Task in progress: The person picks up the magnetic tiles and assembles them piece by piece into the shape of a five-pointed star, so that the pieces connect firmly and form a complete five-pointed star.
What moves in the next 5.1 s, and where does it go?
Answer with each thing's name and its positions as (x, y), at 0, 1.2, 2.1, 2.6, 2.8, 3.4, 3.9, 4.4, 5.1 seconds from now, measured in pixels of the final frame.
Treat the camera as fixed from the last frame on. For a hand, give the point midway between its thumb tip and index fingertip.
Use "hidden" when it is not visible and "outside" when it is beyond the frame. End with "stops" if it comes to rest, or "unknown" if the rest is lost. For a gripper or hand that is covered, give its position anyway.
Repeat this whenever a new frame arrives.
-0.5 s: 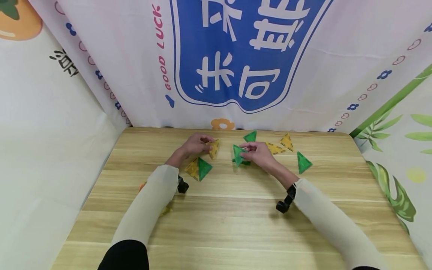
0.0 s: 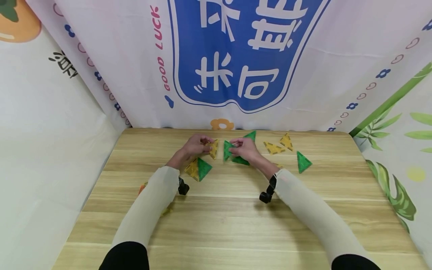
green triangular magnetic tile: (228, 150) (222, 149) (221, 146) stops
green triangular magnetic tile: (251, 136) (251, 136) (250, 140) (250, 140) (250, 140) (253, 142) (251, 141) (251, 143) (247, 144)
left hand: (207, 146) (207, 147) (229, 155) (239, 163) (238, 165) (237, 170) (240, 168) (233, 167) (230, 165)
right hand: (223, 146) (218, 148) (243, 139) (245, 139) (245, 139) (244, 142) stops

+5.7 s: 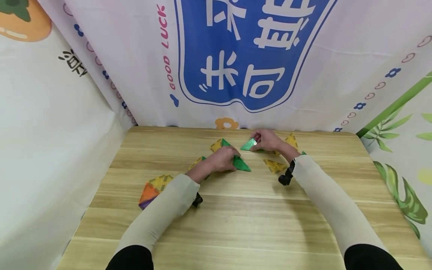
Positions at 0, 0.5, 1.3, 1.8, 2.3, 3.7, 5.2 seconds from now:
green triangular magnetic tile: (250, 145) (251, 149) (250, 159) (247, 159) (246, 159) (244, 155) (244, 155)
green triangular magnetic tile: (304, 153) (304, 153) (304, 153) (304, 153) (304, 153) (305, 163) (309, 165)
left hand: (233, 163) (231, 160) (232, 156) (233, 156) (235, 157) (268, 165) (268, 168)
right hand: (245, 145) (247, 145) (248, 155) (245, 157) (246, 157) (297, 158) (303, 166)

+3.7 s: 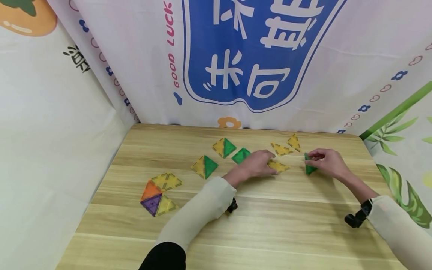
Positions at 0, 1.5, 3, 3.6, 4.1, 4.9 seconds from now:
yellow triangular magnetic tile: (277, 167) (279, 170) (285, 184) stops
green triangular magnetic tile: (310, 164) (313, 166) (299, 183) (297, 185) stops
left hand: (270, 165) (271, 168) (277, 179) (278, 181) (277, 180) (278, 157)
right hand: (300, 159) (305, 167) (291, 183) (289, 185) (290, 181) (292, 146)

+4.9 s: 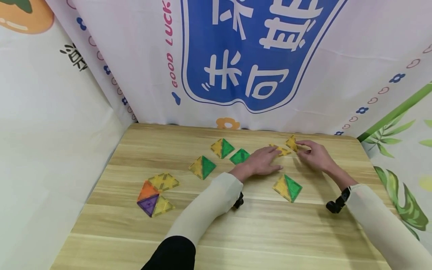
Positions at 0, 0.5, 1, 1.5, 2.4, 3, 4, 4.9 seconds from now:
yellow triangular magnetic tile: (281, 151) (279, 151) (274, 155) (271, 155) stops
yellow triangular magnetic tile: (292, 143) (292, 144) (294, 149) (294, 150) (292, 155) (288, 155) (277, 156) (276, 156)
left hand: (276, 158) (272, 160) (264, 160) (264, 153) (263, 152) (260, 152) stops
right hand: (290, 148) (286, 145) (289, 148) (287, 149) (287, 153) (286, 151) (276, 153) (274, 154)

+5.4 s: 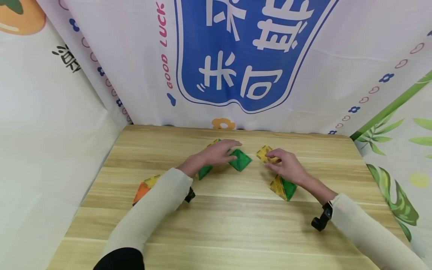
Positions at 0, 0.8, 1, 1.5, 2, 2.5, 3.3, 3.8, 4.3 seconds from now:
joined yellow, orange and purple magnetic tiles: (145, 189) (145, 189) (145, 189) (145, 189) (156, 194) (157, 194) (182, 209) (209, 208) (231, 199)
left hand: (233, 151) (188, 167) (179, 171) (158, 179) (156, 180) (156, 184) (176, 201) (197, 203) (212, 199)
right hand: (259, 161) (213, 207) (203, 216) (180, 231) (163, 237) (160, 234) (193, 239) (220, 227) (236, 204)

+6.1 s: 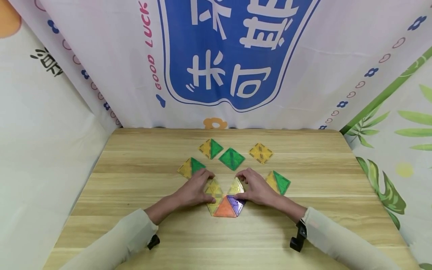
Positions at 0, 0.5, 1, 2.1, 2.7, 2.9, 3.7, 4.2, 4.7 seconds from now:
left hand: (209, 188) (210, 187) (208, 192) (216, 192) (217, 194) (216, 194) (218, 191) (218, 191) (217, 196)
right hand: (228, 186) (230, 187) (230, 193) (229, 192) (226, 194) stops

